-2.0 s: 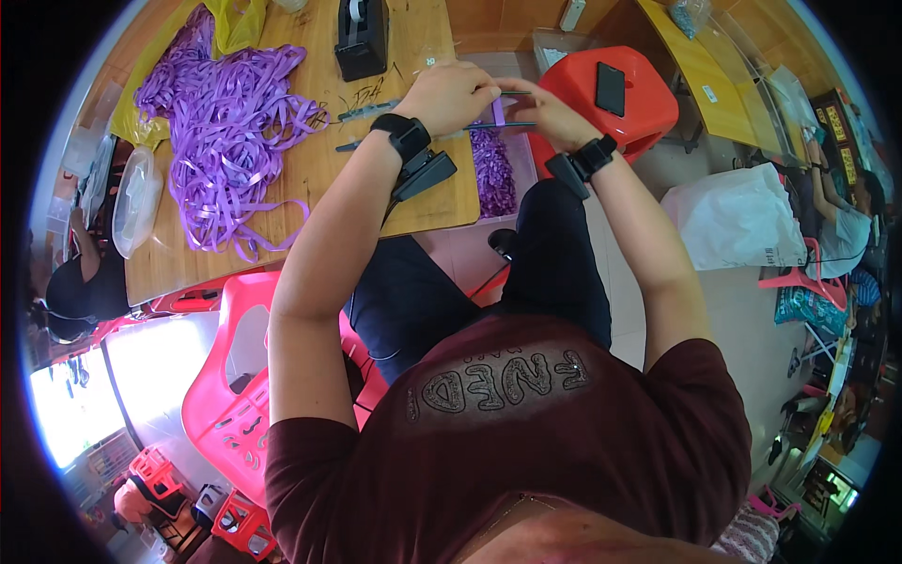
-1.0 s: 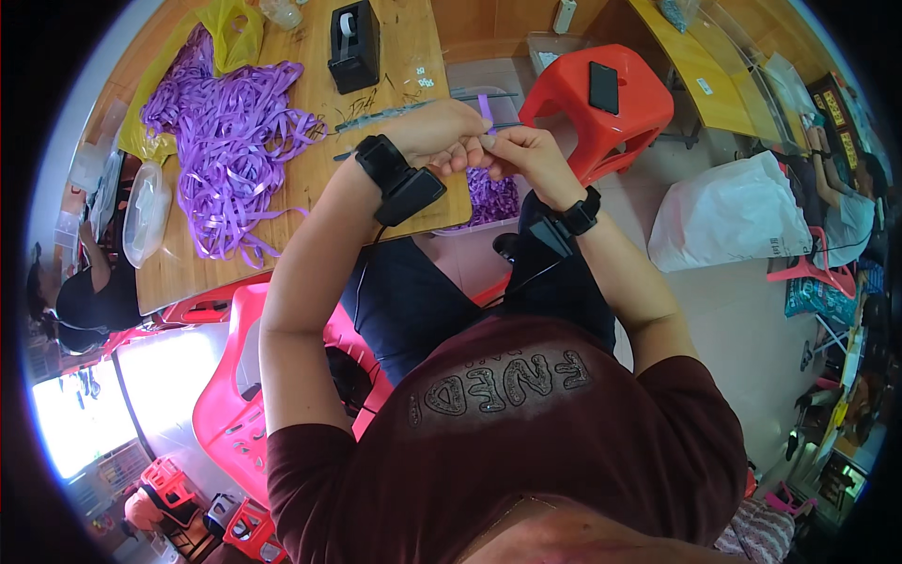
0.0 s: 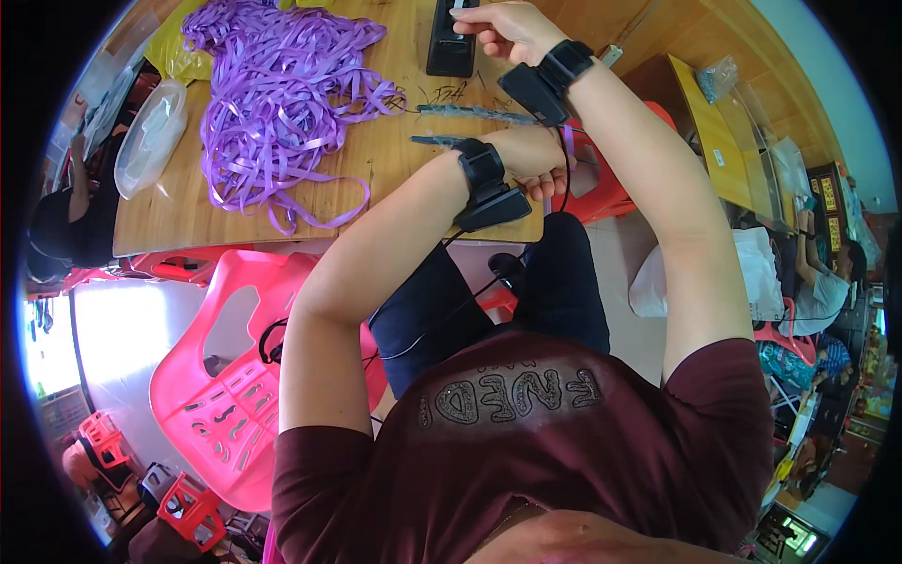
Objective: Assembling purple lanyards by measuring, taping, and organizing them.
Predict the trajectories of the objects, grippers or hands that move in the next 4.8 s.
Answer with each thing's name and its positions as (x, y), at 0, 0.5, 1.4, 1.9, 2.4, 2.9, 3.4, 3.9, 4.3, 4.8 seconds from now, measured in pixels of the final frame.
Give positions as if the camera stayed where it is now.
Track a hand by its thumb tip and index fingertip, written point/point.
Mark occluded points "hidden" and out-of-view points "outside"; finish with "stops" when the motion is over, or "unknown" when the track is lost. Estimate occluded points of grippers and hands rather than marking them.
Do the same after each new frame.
left hand: (571, 162)/(566, 176) (569, 172)/(555, 191) (565, 166)/(552, 182) (561, 166)/(551, 177) (564, 163)/(553, 180) (562, 165)/(557, 178) (560, 165)/(554, 179) (563, 166)/(556, 179) (563, 164)/(552, 177) (405, 128)/(398, 110)
right hand: (455, 14)/(459, 23) (453, 59)/(459, 71) (573, 137)/(569, 137) (566, 137)/(567, 130) (566, 135)/(560, 134) (573, 147)/(561, 147) (559, 142)/(539, 136) (564, 134)/(545, 139) (569, 133)/(550, 136) (563, 157)/(557, 153)

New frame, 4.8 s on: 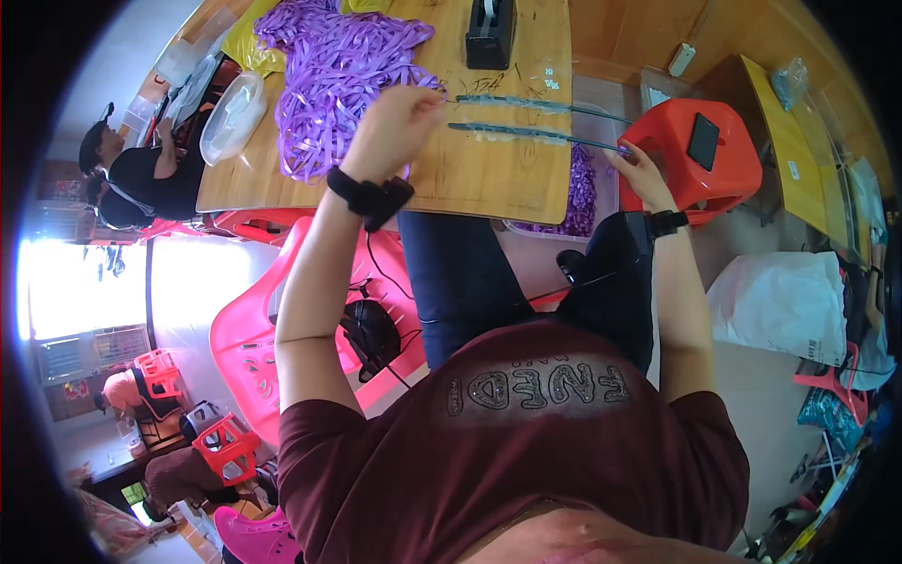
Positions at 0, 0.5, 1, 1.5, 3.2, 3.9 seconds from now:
purple lanyard ribbon: hidden hidden (318, 51) (447, 152) (452, 155) (558, 183)
left hand: (435, 120)/(432, 104) (373, 102)/(352, 116) (311, 42)/(332, 37) (432, 91)/(428, 89) unknown
right hand: (610, 150)/(607, 147) (609, 149)/(614, 153) (624, 150)/(640, 131) (500, 195)/(497, 164) (497, 197)/(499, 167) (599, 93)/(575, 83)

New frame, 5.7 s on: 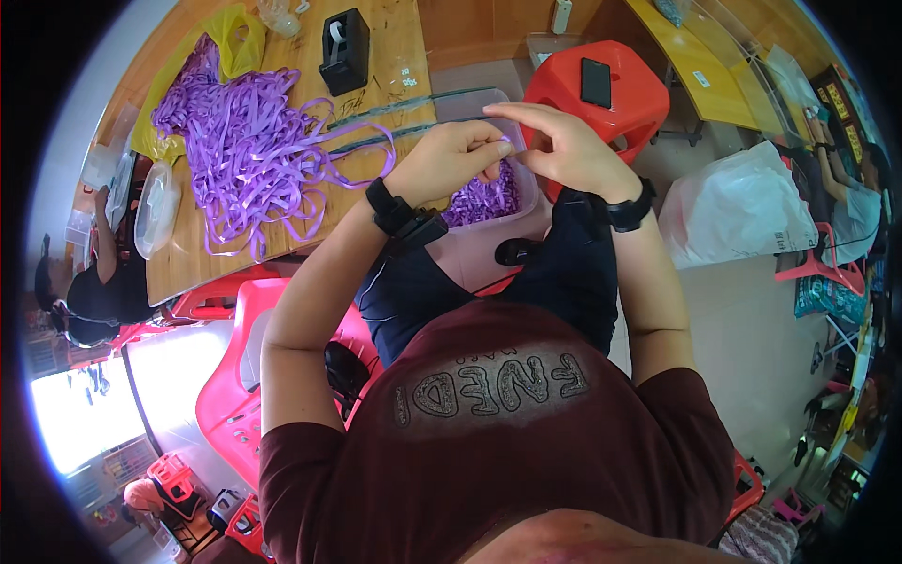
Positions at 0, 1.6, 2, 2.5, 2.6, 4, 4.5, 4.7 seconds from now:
purple lanyard ribbon: (505, 144) (477, 169) (479, 189) (474, 161) (473, 168) (476, 180) (480, 201) (486, 209)
left hand: (503, 147)/(505, 153) (454, 114)/(461, 90) (473, 141)/(477, 117) (486, 220)/(475, 222) (484, 236)/(470, 237) (493, 247)/(484, 248) (498, 268)/(490, 272) (503, 332)/(507, 317)
right hand: (532, 150)/(496, 108) (476, 198)/(480, 209) (485, 235)/(487, 241) (482, 232)/(483, 243) (480, 222)/(482, 235) (461, 138)/(452, 125) (460, 133)/(459, 145) (468, 135)/(466, 147)

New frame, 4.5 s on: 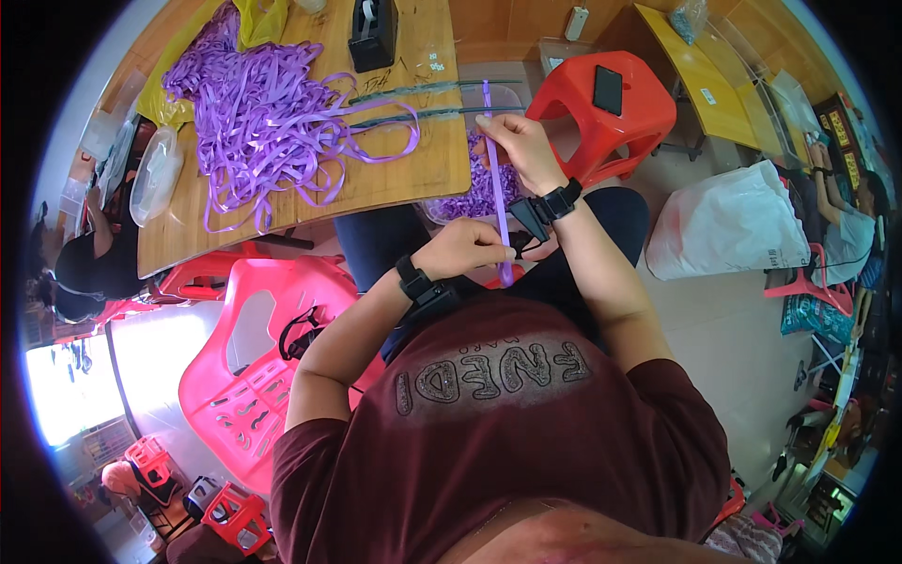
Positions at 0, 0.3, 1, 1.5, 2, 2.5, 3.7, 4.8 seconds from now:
purple lanyard ribbon: (498, 190) (508, 196) (480, 71) (489, 106) (492, 112) (493, 145) (494, 105) (487, 100)
left hand: (509, 257)/(500, 261) (520, 317)/(523, 303) (452, 49)/(451, 25) (484, 82)/(479, 80) (486, 81)/(481, 80) (486, 82)/(480, 84) (487, 84)/(487, 80) (487, 106)/(482, 126)
right hand: (484, 121)/(480, 134) (493, 124)/(488, 135) (480, 50)/(477, 50) (488, 129)/(489, 143) (476, 146)/(480, 154) (496, 227)/(484, 214) (500, 81)/(495, 86) (500, 118)/(488, 129)

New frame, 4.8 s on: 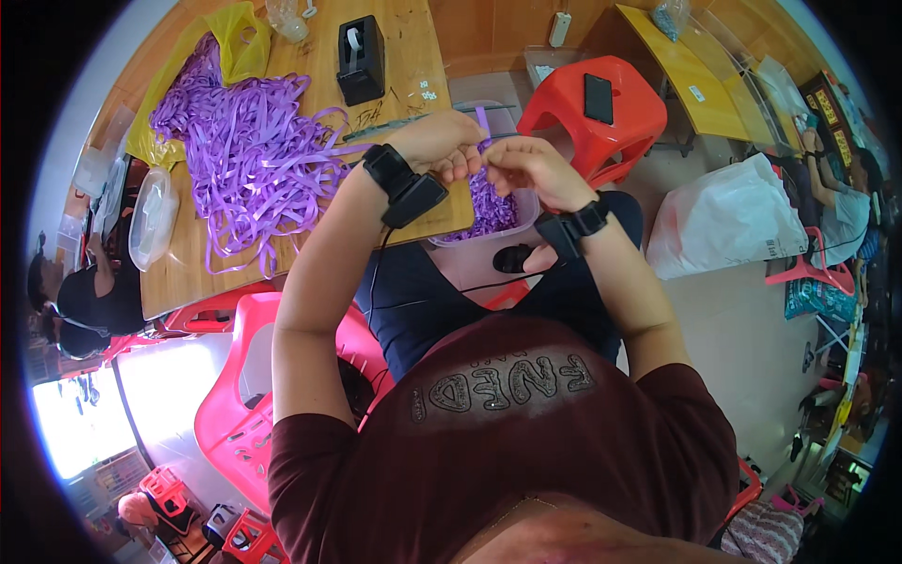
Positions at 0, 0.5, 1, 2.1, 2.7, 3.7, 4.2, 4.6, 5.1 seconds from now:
left hand: (484, 134)/(480, 154) (488, 146)/(485, 165) (488, 149)/(488, 172) (493, 145)/(481, 166) stops
right hand: (498, 146)/(487, 157) (365, 51)/(373, 58) (346, 54)/(353, 62) (488, 119)/(501, 116) (489, 123)/(480, 126) (484, 129)/(471, 135) (494, 112)/(472, 120) (482, 132)/(482, 138) (490, 113)/(494, 121)

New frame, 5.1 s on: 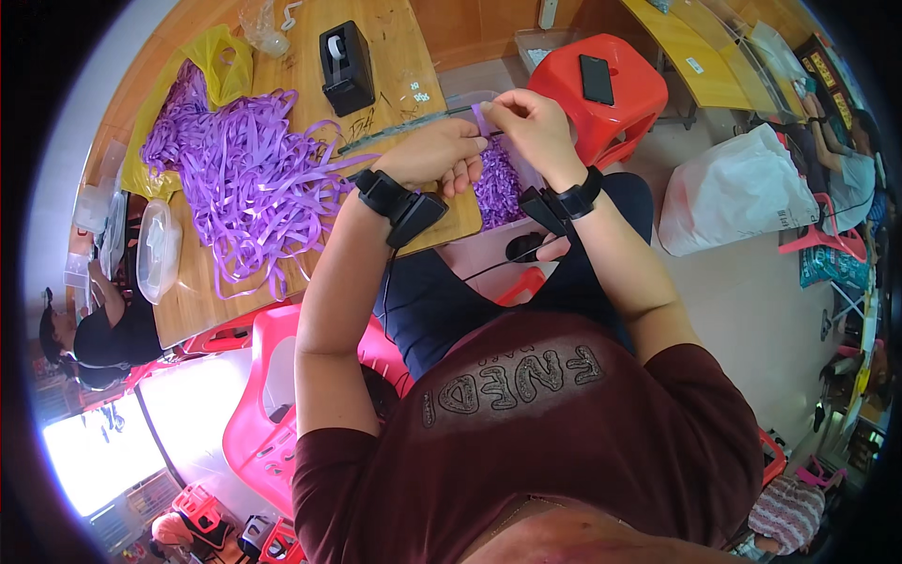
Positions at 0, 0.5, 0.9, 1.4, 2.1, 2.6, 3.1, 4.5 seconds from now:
purple lanyard ribbon: hidden hidden hidden hidden (405, 181) (382, 206) (354, 207) (214, 134)
left hand: (486, 144)/(479, 160) (487, 143)/(480, 160) (486, 142)/(479, 161) (481, 143)/(481, 158) (416, 224)/(410, 219) (356, 199)/(347, 185) (151, 132)/(159, 128) unknown
right hand: (485, 109)/(491, 116) (485, 107)/(488, 115) (490, 113)/(479, 125) (484, 108)/(467, 121) (523, 120)/(523, 107) (424, 222)/(416, 196) (424, 216)/(421, 214) (427, 214)/(418, 200)

